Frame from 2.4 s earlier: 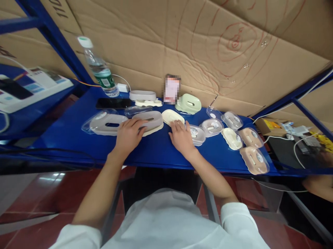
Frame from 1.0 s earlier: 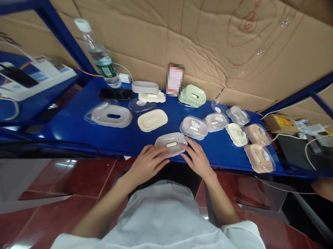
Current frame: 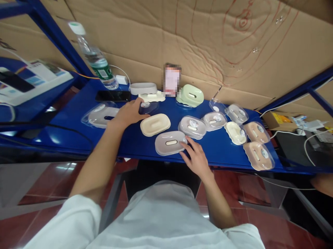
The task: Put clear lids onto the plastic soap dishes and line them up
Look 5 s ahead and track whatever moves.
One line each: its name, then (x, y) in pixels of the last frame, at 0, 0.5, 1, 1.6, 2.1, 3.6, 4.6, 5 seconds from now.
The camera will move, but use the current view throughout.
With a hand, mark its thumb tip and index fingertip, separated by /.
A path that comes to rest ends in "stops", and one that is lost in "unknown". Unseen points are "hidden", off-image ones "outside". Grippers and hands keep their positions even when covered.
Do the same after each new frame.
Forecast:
lavender slotted soap dish: (171, 143) (171, 143) (172, 144) (172, 143) (171, 144) (185, 131) (182, 126) (182, 126)
clear lid with sticker: (147, 107) (164, 130) (171, 140) (172, 140) (171, 141) (185, 128) (182, 123) (182, 123)
cream oval drip tray: (155, 124) (155, 124) (155, 124) (155, 124) (155, 124) (144, 134) (154, 139) (155, 144)
lavender slotted soap dish: (107, 117) (107, 117) (107, 117) (107, 117) (107, 117) (107, 117) (144, 129) (157, 137)
left hand: (149, 116)/(144, 103) (160, 143)/(161, 127) (168, 154)/(171, 139) (172, 153)/(173, 140) (171, 156)/(171, 137) (146, 150)/(150, 144) (153, 139)/(157, 134) (155, 149)/(159, 140)
right hand: (182, 153)/(180, 143) (181, 152)/(187, 136) (181, 153)/(182, 138) (182, 153)/(185, 137) (185, 153)/(180, 141) (189, 141)/(194, 133) (166, 157)/(164, 140) (170, 149)/(169, 134)

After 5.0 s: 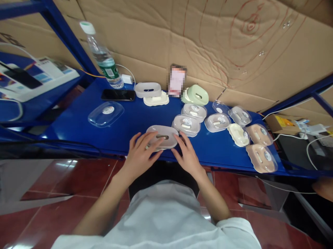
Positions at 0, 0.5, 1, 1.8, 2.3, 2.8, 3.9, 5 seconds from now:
lavender slotted soap dish: (162, 137) (160, 138) (159, 139) (160, 138) (160, 139) (161, 139) (119, 119) (119, 119)
clear lid with sticker: (106, 113) (106, 113) (108, 114) (139, 116) (160, 135) (161, 136) (117, 116) (117, 116)
cream oval drip tray: (157, 100) (157, 100) (157, 100) (157, 100) (157, 100) (157, 100) (158, 99) (177, 145)
left hand: (160, 149)/(164, 140) (154, 152)/(157, 146) (123, 119)/(109, 107) (147, 124)/(136, 112) (153, 147)/(158, 130) (159, 151)/(159, 132) (162, 112)/(163, 100) (172, 157)/(178, 155)
right hand: (174, 149)/(174, 134) (174, 148)/(171, 138) (173, 150)/(171, 138) (173, 150)/(171, 137) (173, 150)/(174, 134) (176, 150)/(172, 139) (174, 149)/(171, 142) (231, 141)/(235, 135)

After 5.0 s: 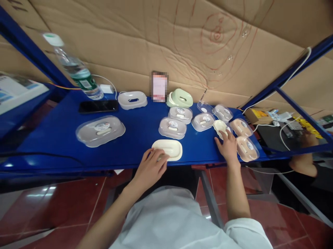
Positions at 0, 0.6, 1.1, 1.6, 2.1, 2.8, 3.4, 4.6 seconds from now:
cream oval drip tray: (167, 149) (156, 146) (156, 149) (156, 149) (156, 149) hidden hidden hidden
lavender slotted soap dish: (133, 100) (133, 100) (133, 101) (150, 138) (154, 144) (161, 148) (166, 152) (168, 156)
clear lid with sticker: (223, 129) (217, 135) (216, 137) (216, 137) (216, 137) (216, 137) (217, 135) (169, 153)
left hand: (164, 161)/(170, 159) (153, 156)/(157, 152) (140, 107)/(139, 100) (147, 150)/(155, 141) (151, 154)/(159, 147) (154, 160)/(163, 151) (156, 163)/(161, 157) (161, 163)/(160, 144)
right hand: (218, 137)/(221, 131) (212, 147)/(210, 142) (185, 153)/(182, 144) (186, 151)/(183, 145) (186, 151)/(183, 145) (167, 161)/(161, 154) (210, 135)/(220, 130) (169, 167)/(164, 153)

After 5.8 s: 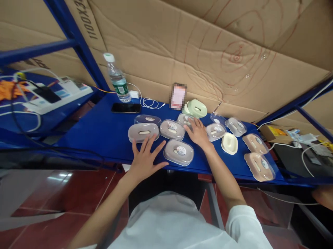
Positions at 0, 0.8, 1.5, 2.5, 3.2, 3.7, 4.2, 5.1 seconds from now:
lavender slotted soap dish: (144, 133) (142, 133) (143, 133) (121, 127) (118, 125) stops
clear lid with sticker: (147, 121) (142, 130) (142, 129) (121, 124) (117, 123) stops
lavender slotted soap dish: (178, 154) (178, 154) (178, 154) (167, 146) (155, 128) (150, 127) stops
clear lid with sticker: (180, 151) (180, 151) (180, 151) (168, 144) (155, 125) (150, 124) stops
cream oval drip tray: (229, 143) (229, 143) (229, 143) (229, 143) (229, 143) (229, 143) (229, 143) (211, 153)
green slotted soap dish: (197, 108) (197, 108) (197, 108) (197, 108) (197, 108) (197, 107) (197, 106) (170, 145)
lavender soap dish with clear lid: (187, 122) (186, 121) (186, 121) (186, 121) (183, 122) (177, 121) stops
left hand: (165, 159)/(165, 142) (143, 140)/(135, 125) (143, 140)/(137, 134) (131, 136)/(126, 130) (155, 144)/(155, 137) (154, 147)/(154, 138) (155, 149)/(158, 144) (161, 157)/(166, 152)
right hand: (185, 126)/(189, 118) (142, 132)/(134, 125) (149, 136)/(138, 132) (171, 157)/(171, 140) (184, 131)/(189, 120) (187, 120)/(189, 112) (202, 117)/(199, 116) (209, 165)/(209, 161)

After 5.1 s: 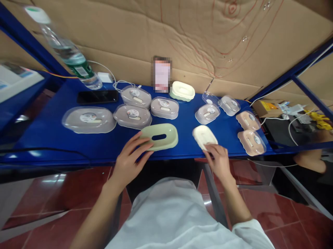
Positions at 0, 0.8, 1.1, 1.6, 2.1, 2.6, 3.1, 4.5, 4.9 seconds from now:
cream oval drip tray: (205, 138) (182, 140) hidden hidden hidden hidden hidden hidden hidden
green slotted soap dish: (159, 137) (182, 132) (179, 135) (170, 136) (170, 134) (171, 135) (172, 134) (171, 139) (180, 140)
clear lid with sticker: (211, 99) (211, 99) (211, 99) (211, 99) (211, 99) (211, 99) hidden (172, 135) (181, 137)
left hand: (151, 151)/(155, 145) (176, 145)/(179, 139) (172, 146)/(177, 141) (166, 148)/(168, 143) (165, 148)/(169, 143) (164, 148)/(170, 143) (164, 147)/(169, 142) (165, 148)/(167, 142) (165, 149)/(165, 135)
right hand: (204, 150)/(204, 146) (190, 142)/(190, 131) (187, 144)/(186, 135) (180, 146)/(175, 141) (180, 145)/(175, 140) (202, 109)/(200, 105) unknown

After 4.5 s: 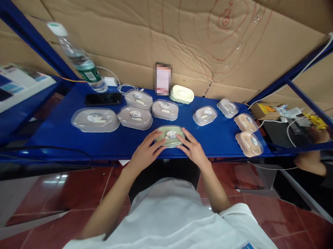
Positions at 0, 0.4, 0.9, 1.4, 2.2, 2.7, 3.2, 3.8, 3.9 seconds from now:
green slotted soap dish: (170, 137) (179, 138) (217, 128) (218, 122) stops
clear lid with sticker: (171, 134) (180, 136) (218, 125) (220, 119) stops
cream oval drip tray: (183, 93) (183, 93) (183, 93) (183, 93) (165, 143) (165, 141) hidden hidden hidden
green slotted soap dish: (181, 100) (181, 100) (181, 100) (181, 100) (180, 95) (178, 130) (166, 138) stops
left hand: (164, 147)/(167, 141) (165, 148)/(165, 134) (163, 145)/(165, 135) (162, 144)/(165, 137) (160, 154)/(164, 150) (160, 150)/(157, 133) (158, 150)/(162, 143) stops
right hand: (179, 147)/(176, 134) (188, 147)/(187, 136) (196, 135)/(196, 123) (189, 107)/(189, 98) (182, 107)/(180, 102) (187, 135)/(183, 132) (180, 127)/(175, 123) (180, 107)/(180, 95) (181, 106)/(180, 95)

